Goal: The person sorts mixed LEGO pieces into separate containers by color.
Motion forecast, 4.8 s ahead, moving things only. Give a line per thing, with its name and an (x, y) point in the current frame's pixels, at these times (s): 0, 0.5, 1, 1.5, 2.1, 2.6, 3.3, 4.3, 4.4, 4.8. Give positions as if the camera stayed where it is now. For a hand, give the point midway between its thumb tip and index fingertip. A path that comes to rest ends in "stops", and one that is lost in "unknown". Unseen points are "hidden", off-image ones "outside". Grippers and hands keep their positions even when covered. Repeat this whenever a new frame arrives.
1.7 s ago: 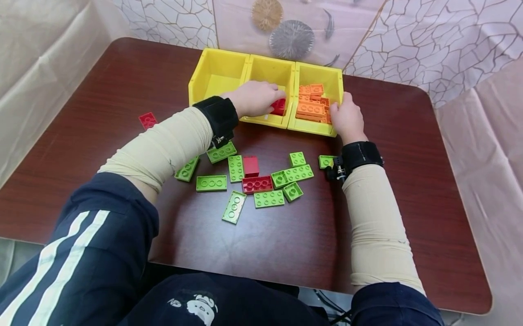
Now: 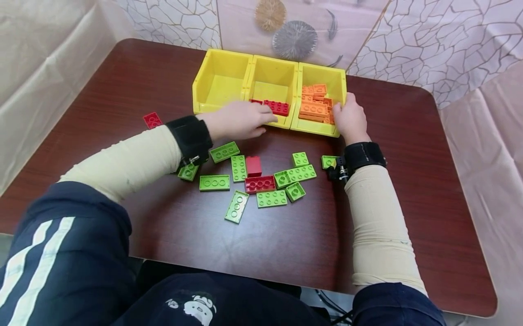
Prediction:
tall red block: (253, 166) (253, 166) (255, 168) (260, 132) (275, 88) (279, 93) (280, 99) stops
left hand: (275, 128) (260, 160) (261, 166) (263, 132) (279, 90) (278, 92) (285, 96) (273, 172) (270, 181) (270, 185)

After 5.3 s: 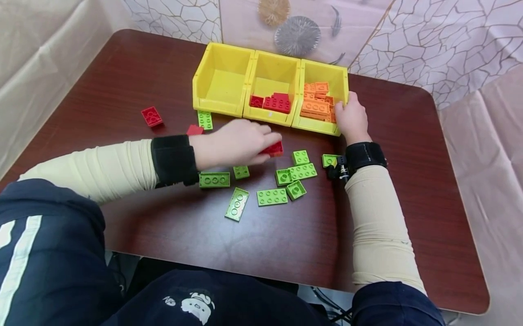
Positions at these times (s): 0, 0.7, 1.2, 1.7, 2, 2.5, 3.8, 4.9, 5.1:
long red flat brick: (272, 149) (280, 80) (276, 81) (275, 87) (275, 88) (275, 88) (267, 89) stops
small red square brick: (152, 117) (152, 117) (152, 117) (152, 117) (152, 117) (152, 117) hidden (151, 119) (162, 109)
left hand: (277, 150) (283, 83) (279, 82) (277, 88) (277, 90) (276, 90) (236, 85) (158, 119) (168, 114)

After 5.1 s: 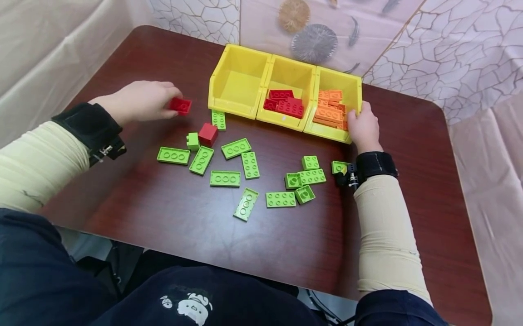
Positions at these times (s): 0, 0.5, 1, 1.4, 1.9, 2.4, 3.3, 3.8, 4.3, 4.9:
small red square brick: (181, 106) (264, 99) (280, 97) (281, 99) (277, 102) (274, 100) stops
tall red block: (208, 135) (208, 135) (208, 135) (208, 135) (208, 135) (208, 135) (212, 132) (226, 120) (279, 105) (288, 88)
left hand: (186, 111) (264, 102) (283, 100) (285, 102) (280, 108) (248, 111) (219, 134) (233, 123) (282, 105) (292, 82)

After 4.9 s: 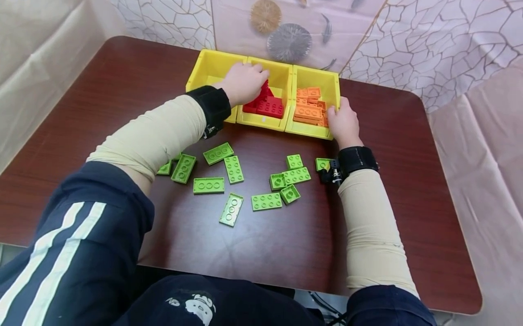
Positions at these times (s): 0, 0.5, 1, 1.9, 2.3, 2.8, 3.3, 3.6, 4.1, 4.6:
long green flat brick: (200, 131) (200, 131) (200, 131) (200, 131) (194, 132) (204, 118) (225, 99) (227, 101) (228, 106) (221, 106)
left hand: (268, 83) (265, 88) (252, 93) (205, 129) (200, 130) (209, 121) (230, 103) (232, 103) (232, 105) (224, 104)

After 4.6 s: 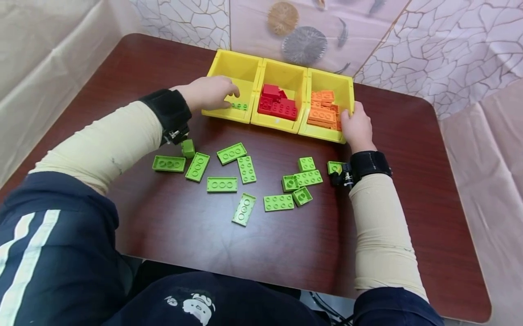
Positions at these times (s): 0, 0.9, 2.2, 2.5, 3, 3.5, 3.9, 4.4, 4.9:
long green flat brick: (231, 153) (236, 152) (243, 103) (241, 104) (236, 105) stops
long green flat brick: (169, 164) (169, 164) (169, 164) (169, 164) (169, 164) (169, 164) (169, 164) (169, 163) (163, 148)
left hand: (240, 105) (242, 153) (244, 103) (245, 104) (246, 102) (218, 119) (193, 135) (176, 163) (172, 148)

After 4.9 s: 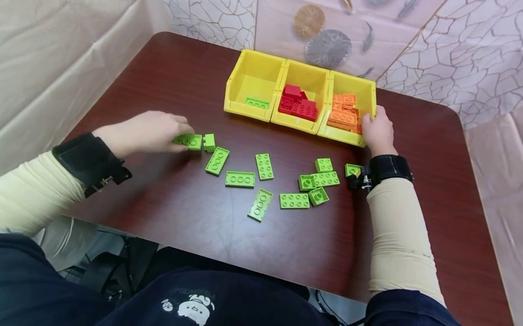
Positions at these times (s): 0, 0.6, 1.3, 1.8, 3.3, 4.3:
long green flat brick: (188, 141) (256, 95) (262, 101) stops
long green flat brick: (217, 160) (217, 160) (217, 160) (217, 160) (246, 120) (267, 92)
left hand: (197, 142) (256, 100) (267, 101) (261, 104) (252, 122) (273, 89)

